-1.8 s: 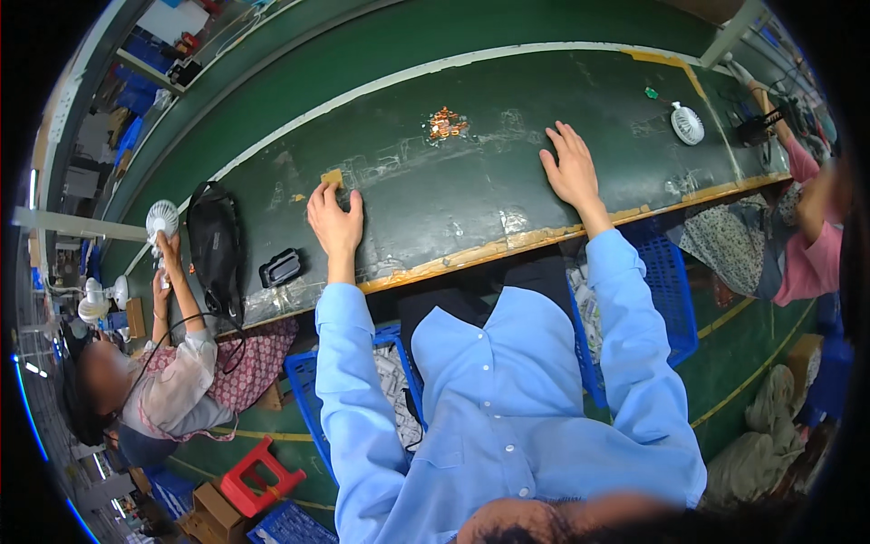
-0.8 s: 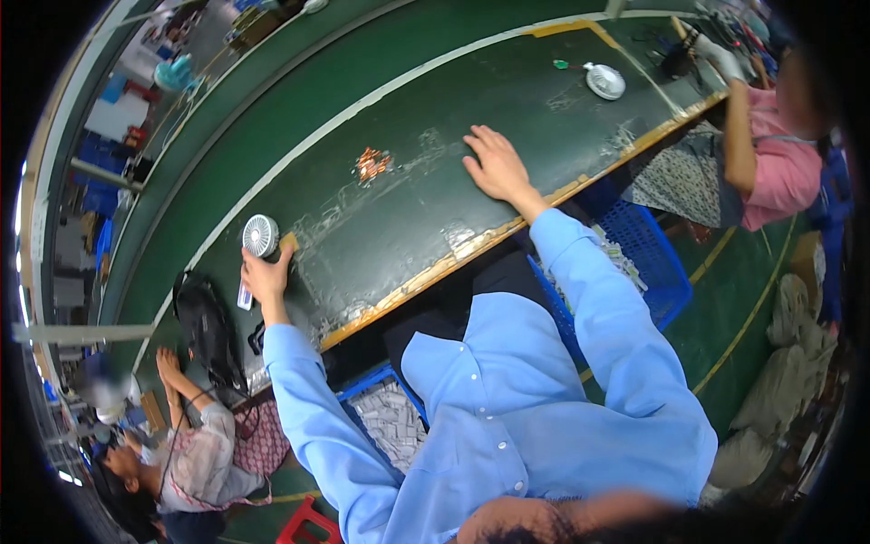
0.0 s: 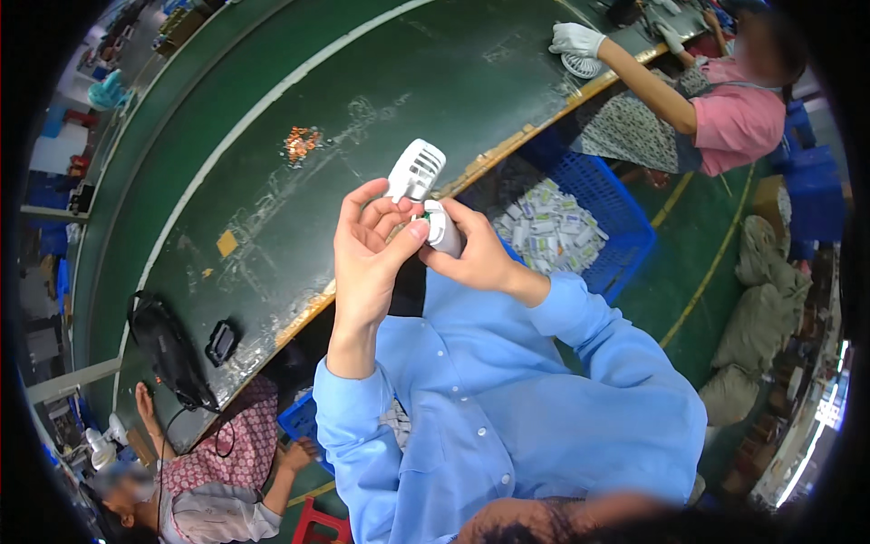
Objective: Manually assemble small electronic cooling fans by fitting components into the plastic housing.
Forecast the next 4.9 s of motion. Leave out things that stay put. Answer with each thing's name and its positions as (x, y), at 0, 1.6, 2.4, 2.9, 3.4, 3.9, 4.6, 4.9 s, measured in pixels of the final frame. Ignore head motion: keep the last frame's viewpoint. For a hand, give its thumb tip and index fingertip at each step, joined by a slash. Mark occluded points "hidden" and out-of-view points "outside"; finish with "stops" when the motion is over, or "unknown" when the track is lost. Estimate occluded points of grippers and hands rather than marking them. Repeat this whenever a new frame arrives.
white round fan head: (416, 169) (421, 281) (495, 300) (424, 244) (498, 142) (557, 32) (565, 30) (565, 30)
white plastic fan handle: (442, 228) (503, 319) (509, 339) hidden hidden hidden hidden hidden
left hand: (422, 223)/(388, 181) (457, 311)/(458, 305) (477, 334)/(476, 330) (455, 286)/(456, 278) (390, 195)/(379, 175) (234, 242)/(224, 240) (241, 239)/(230, 240) (240, 239)/(230, 241)
right hand: (421, 255)/(418, 216) (464, 307)/(474, 317) (507, 344)/(525, 347) (530, 265)/(537, 214) (486, 171)/(496, 121) (521, 55)/(526, 30) (395, 133)/(397, 107) (395, 135)/(396, 106)

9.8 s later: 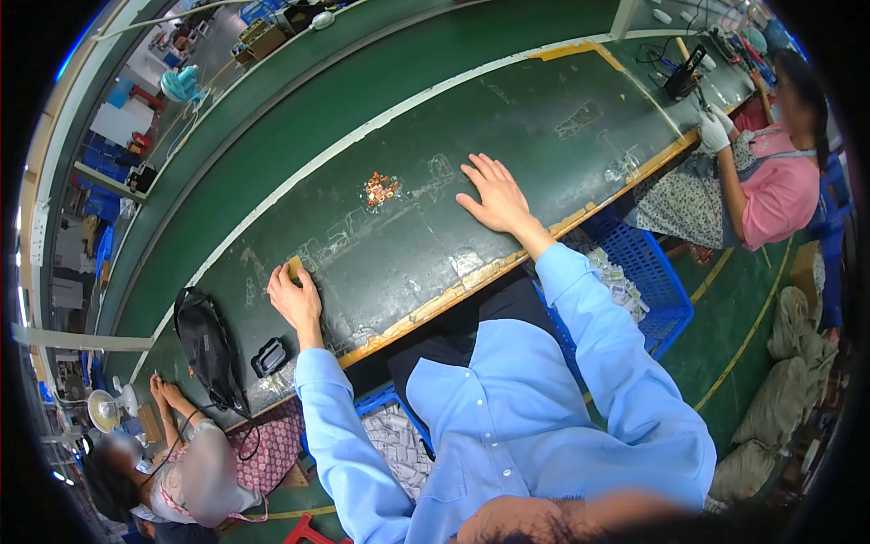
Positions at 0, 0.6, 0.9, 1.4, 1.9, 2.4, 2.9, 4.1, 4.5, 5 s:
left hand: (300, 269)/(285, 264) (301, 268)/(287, 263) (303, 267)/(285, 261) (290, 274)/(285, 277) (290, 274)/(286, 274) (293, 269)/(292, 283) (292, 271)/(279, 269) (442, 319)/(419, 304) (465, 317)/(444, 296) (399, 343)/(394, 331)

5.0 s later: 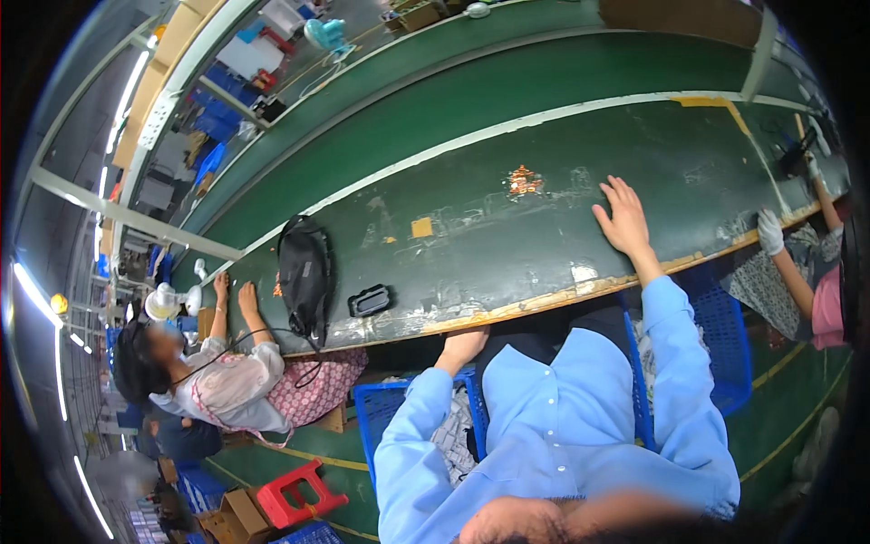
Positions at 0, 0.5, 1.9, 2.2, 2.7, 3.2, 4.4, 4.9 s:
left hand: (488, 330)/(487, 317) (445, 230)/(436, 220) (425, 226)/(415, 224) (427, 226)/(415, 221) (422, 225)/(406, 214) (422, 226)/(407, 215) (582, 279)/(563, 239) (445, 222)/(423, 201)

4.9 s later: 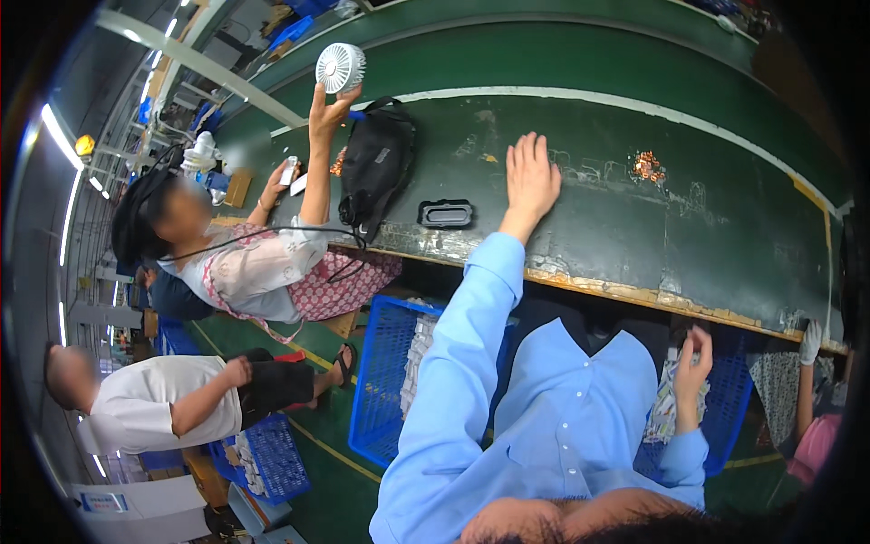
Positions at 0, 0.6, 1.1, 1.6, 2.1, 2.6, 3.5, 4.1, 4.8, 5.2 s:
white round fan head: (340, 67) (340, 67) (340, 67) (496, 150) (508, 138) (669, 203) (699, 347) (657, 365) hidden hidden
blue cylindrical battery: hidden (522, 115) (522, 115) (522, 115) (527, 121) (660, 227) hidden hidden hidden hidden
left hand: (553, 167)/(540, 137) (580, 172)/(579, 147) (515, 117)/(501, 90) (528, 139)/(495, 115) (510, 168)/(493, 124) (614, 221)/(629, 140) (671, 371)/(672, 360) (650, 381)/(639, 393) (617, 434)/(607, 446) (609, 354)/(594, 364)
right hand: (690, 339)/(694, 328) (645, 398)/(653, 392) (650, 369)/(657, 361) (648, 336)/(654, 324) (621, 308)/(625, 297) (643, 193)/(652, 173) (665, 367)/(663, 385) (651, 388)/(651, 390) (629, 438)/(635, 444) (667, 427)/(665, 433)

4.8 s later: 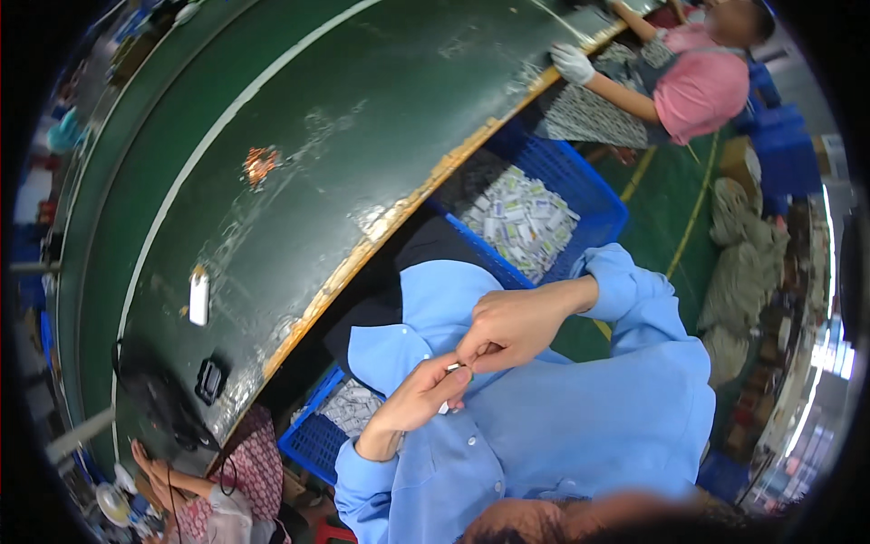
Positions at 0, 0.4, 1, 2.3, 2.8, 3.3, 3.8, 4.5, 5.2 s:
white round fan head: hidden hidden (458, 287) (483, 40) hidden hidden hidden hidden hidden
white plastic fan handle: (198, 296) (198, 296) (198, 296) (232, 292) (257, 405) (481, 262) hidden hidden hidden
left hand: (469, 371)/(479, 381) (384, 335)/(387, 352) (438, 254)/(449, 274) (232, 295)/(237, 286) (253, 406)/(259, 400) (396, 293)/(379, 278) (199, 250)/(177, 256) (207, 259)/(185, 271) (204, 264)/(184, 276)
right hand: (476, 369)/(490, 363) (516, 294)/(522, 297) (447, 322)/(437, 244) (383, 112)/(384, 91) (379, 118)/(377, 102) (491, 235)/(482, 237) (489, 150)/(494, 129) (397, 73)/(403, 52) (397, 78)/(405, 53)

